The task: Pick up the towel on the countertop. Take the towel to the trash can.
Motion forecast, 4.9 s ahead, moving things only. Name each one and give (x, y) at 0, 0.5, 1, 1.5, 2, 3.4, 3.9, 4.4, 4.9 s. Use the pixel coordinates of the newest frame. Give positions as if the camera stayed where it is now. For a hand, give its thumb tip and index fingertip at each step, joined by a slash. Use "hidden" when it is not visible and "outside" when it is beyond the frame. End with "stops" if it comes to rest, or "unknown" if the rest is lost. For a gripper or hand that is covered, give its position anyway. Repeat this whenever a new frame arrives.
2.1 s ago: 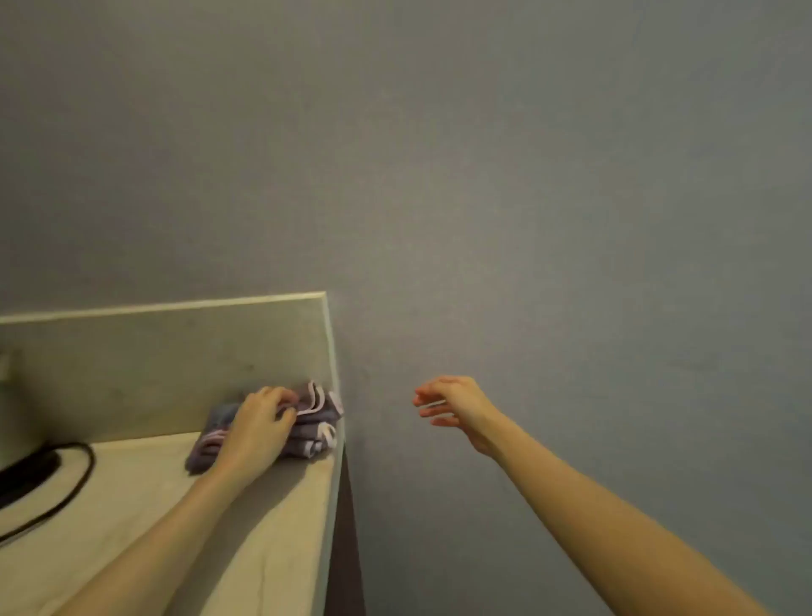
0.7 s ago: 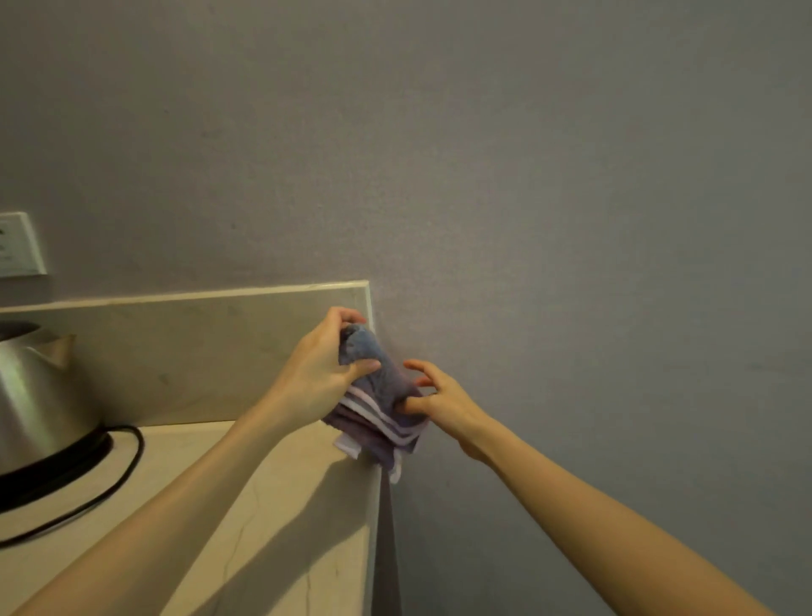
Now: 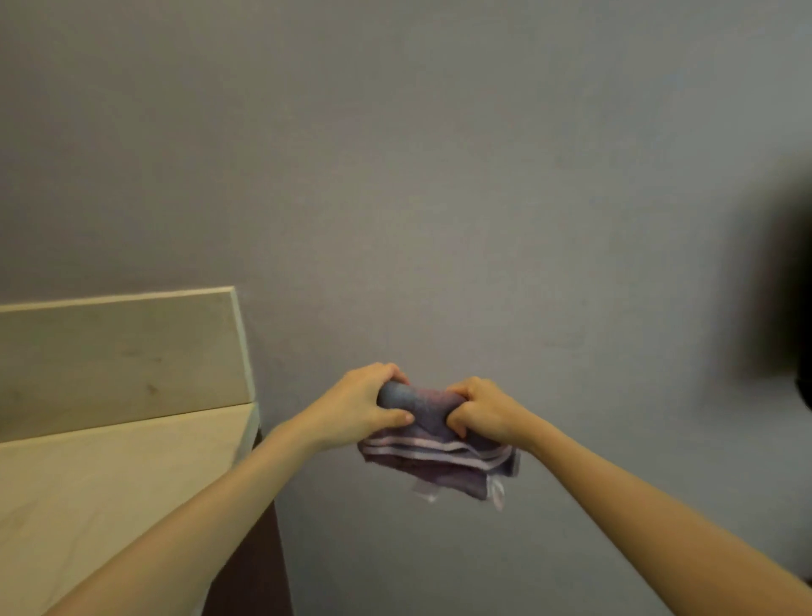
purple towel with pink trim: (435, 441) (523, 498) (540, 473) (482, 495) (434, 536) outside outside outside outside
left hand: (413, 416)/(407, 390) (514, 460)/(500, 464) (528, 448)/(529, 435) (464, 473)/(462, 480) (413, 500)/(422, 484) outside outside outside outside
right hand: (460, 430)/(458, 428) (547, 460)/(523, 447) (564, 432)/(525, 453) (480, 453)/(489, 437) (420, 497)/(427, 506) outside outside outside outside

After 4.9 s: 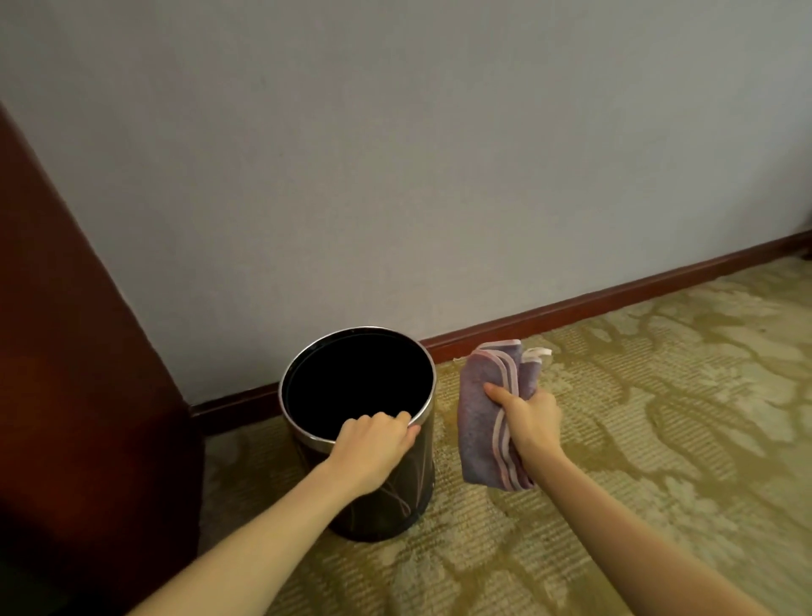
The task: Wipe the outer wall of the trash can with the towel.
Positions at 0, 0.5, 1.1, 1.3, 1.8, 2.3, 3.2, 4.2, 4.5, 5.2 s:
purple towel with pink trim: (495, 415) (507, 401) (479, 404) (464, 413) (412, 400) (376, 385) (381, 385) (411, 393) (408, 390) (402, 382)
black trash can with silver rim: (362, 434) (363, 428) (368, 429) (363, 426) (330, 430) (317, 435) (344, 428) (345, 443) (334, 448) (322, 448)
left hand: (418, 422)/(402, 424) (406, 369)/(396, 387) (376, 330)/(361, 359) (357, 325)/(346, 349) (300, 322)/(285, 354) (272, 324)/(268, 358) (305, 318)/(290, 343) (320, 319)/(299, 353) (323, 320)/(306, 358) (314, 320)/(304, 355)
right hand: (489, 383)/(498, 404) (502, 369)/(511, 386) (478, 372)/(488, 390) (468, 380)/(478, 397) (406, 373)/(450, 344) (367, 369)/(370, 359) (372, 372)/(379, 360) (406, 353)/(403, 360) (403, 354)/(397, 358) (395, 368)/(391, 353)

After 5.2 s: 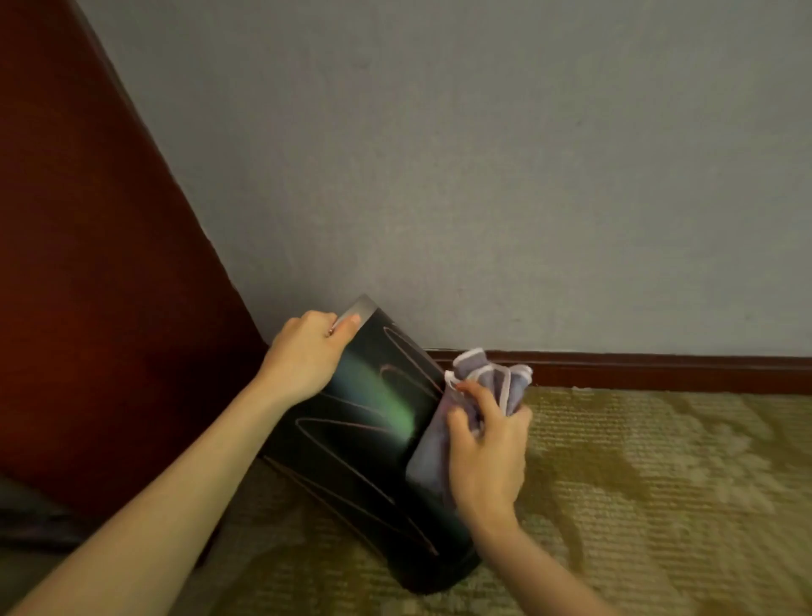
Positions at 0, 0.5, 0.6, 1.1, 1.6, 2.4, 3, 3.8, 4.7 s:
purple towel with pink trim: (457, 425) (480, 427) (493, 426) (431, 433) (482, 428) (430, 414) (429, 442) (456, 423) (448, 398)
black trash can with silver rim: (374, 438) (389, 450) (389, 455) (380, 441) (373, 466) (361, 458) (371, 456) (374, 468) (363, 476)
left hand: (356, 309)/(337, 350) (375, 329)/(343, 364) (382, 341)/(347, 375) (382, 314)/(353, 351) (384, 349)/(351, 384) (349, 343)/(323, 376) (359, 337)/(338, 375) (391, 348)/(359, 394) (378, 368)/(348, 416)
right hand: (453, 403)/(456, 378) (478, 385)/(473, 377) (481, 373)/(477, 377) (416, 431)/(430, 396) (480, 377)/(473, 372) (432, 383)/(436, 367) (419, 436)/(425, 401) (472, 386)/(470, 373) (434, 342)/(423, 348)

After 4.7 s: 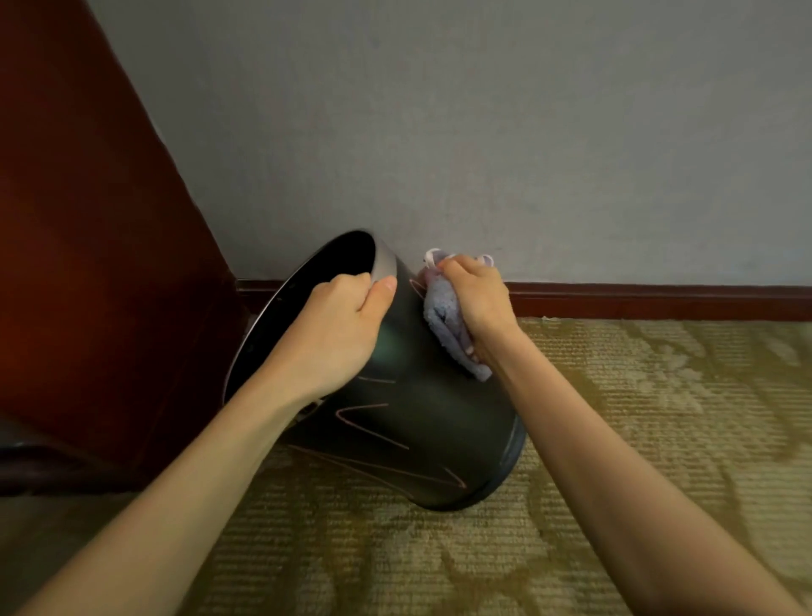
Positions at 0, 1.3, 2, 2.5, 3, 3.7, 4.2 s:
purple towel with pink trim: (448, 311) (449, 300) (439, 277) (412, 293) (409, 279) (430, 315) (467, 343)
black trash can with silver rim: (381, 375) (394, 364) (390, 366) (378, 370) (375, 362) (376, 356) (386, 355)
left hand: (392, 269)/(363, 316) (424, 246)/(406, 290) (407, 255)/(390, 303) (395, 240)/(400, 281) (364, 240)/(356, 278) (356, 228)/(337, 271) (381, 224)/(357, 255)
right hand: (436, 253)/(422, 263) (460, 275)/(458, 258) (414, 227)/(414, 243) (402, 278)/(412, 252) (399, 226)/(390, 235) (438, 282)/(437, 273) (482, 324)/(477, 309)

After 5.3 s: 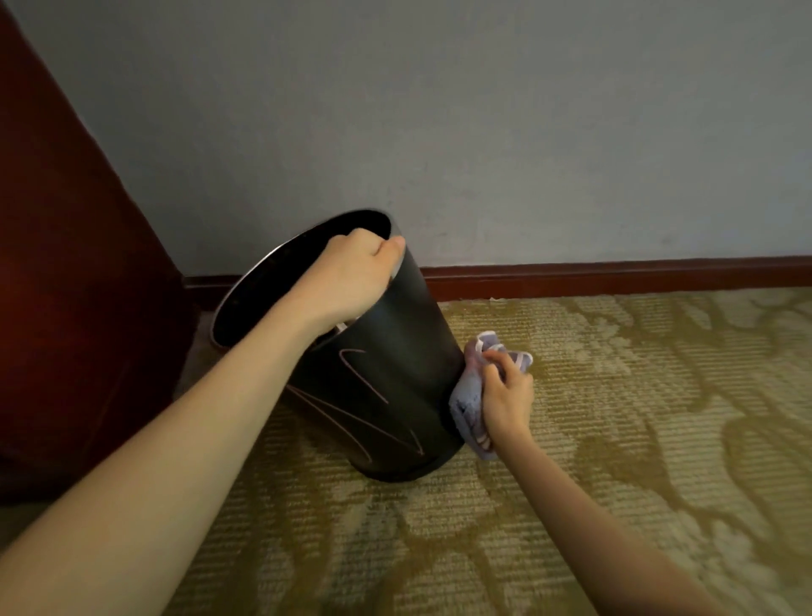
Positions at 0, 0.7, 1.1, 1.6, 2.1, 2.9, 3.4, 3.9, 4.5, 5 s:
purple towel with pink trim: (476, 394) (577, 430) (548, 445) (552, 421) (509, 392) (424, 326) (418, 318) (414, 325) (402, 300) (403, 309)
black trash can with silver rim: (355, 347) (431, 383) (433, 390) (418, 389) (347, 362) (308, 330) (294, 326) (294, 323) (296, 325) (310, 318)
left hand: (400, 228)/(384, 280) (562, 387)/(526, 394) (419, 447)/(376, 427) (445, 417)/(398, 422) (346, 280)/(313, 346) (279, 231)/(249, 286) (253, 219)/(237, 281) (263, 220)/(240, 278) (238, 229)/(224, 291) (290, 224)/(258, 278)
right hand: (485, 361)/(475, 354) (598, 395)/(578, 393) (566, 415)/(548, 409) (567, 387)/(550, 383) (526, 350)/(511, 350) (420, 305)/(424, 292) (409, 306)/(419, 294) (405, 313)/(420, 301) (395, 262)/(396, 265) (398, 296)/(404, 286)

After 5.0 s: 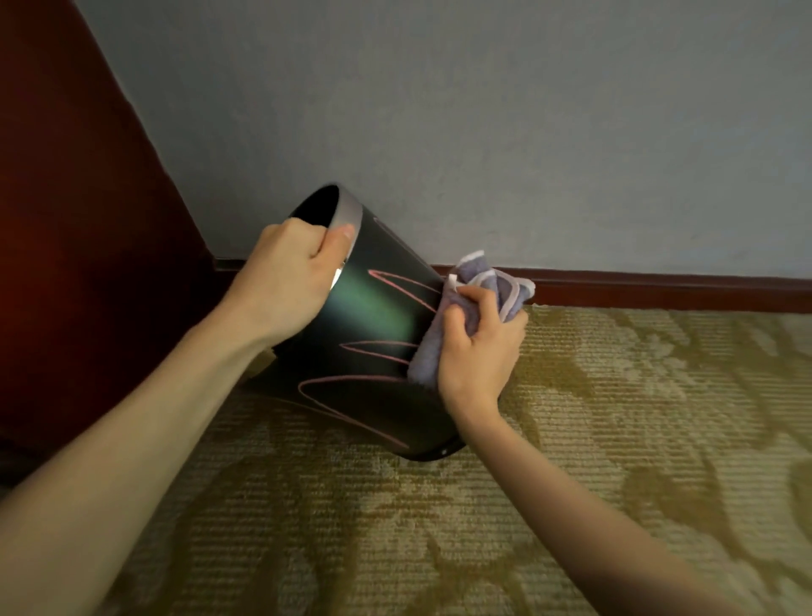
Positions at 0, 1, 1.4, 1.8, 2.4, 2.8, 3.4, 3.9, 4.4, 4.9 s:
purple towel with pink trim: (457, 318) (434, 315) (424, 287) (410, 269) (423, 311) (413, 271) (419, 245) (455, 273) (425, 273) (388, 241)
black trash can with silver rim: (363, 325) (376, 325) (364, 325) (357, 340) (367, 335) (373, 338) (367, 347) (392, 344) (383, 337) (368, 332)
left hand: (346, 216)/(309, 277) (372, 207)/(333, 262) (353, 215)/(314, 265) (344, 250)/(307, 309) (385, 213)/(364, 274) (372, 229)/(359, 294) (381, 271)/(361, 342) (424, 236)/(397, 299) (373, 221)/(343, 284) (343, 231)/(321, 293)
right hand: (455, 304)/(459, 291) (408, 316)/(428, 289) (416, 274)/(425, 259) (394, 209)/(393, 229) (395, 311)/(414, 274) (406, 253)/(416, 240) (393, 201)/(392, 214) (470, 245)/(454, 240) (419, 260)/(420, 247) (381, 179)/(376, 205)

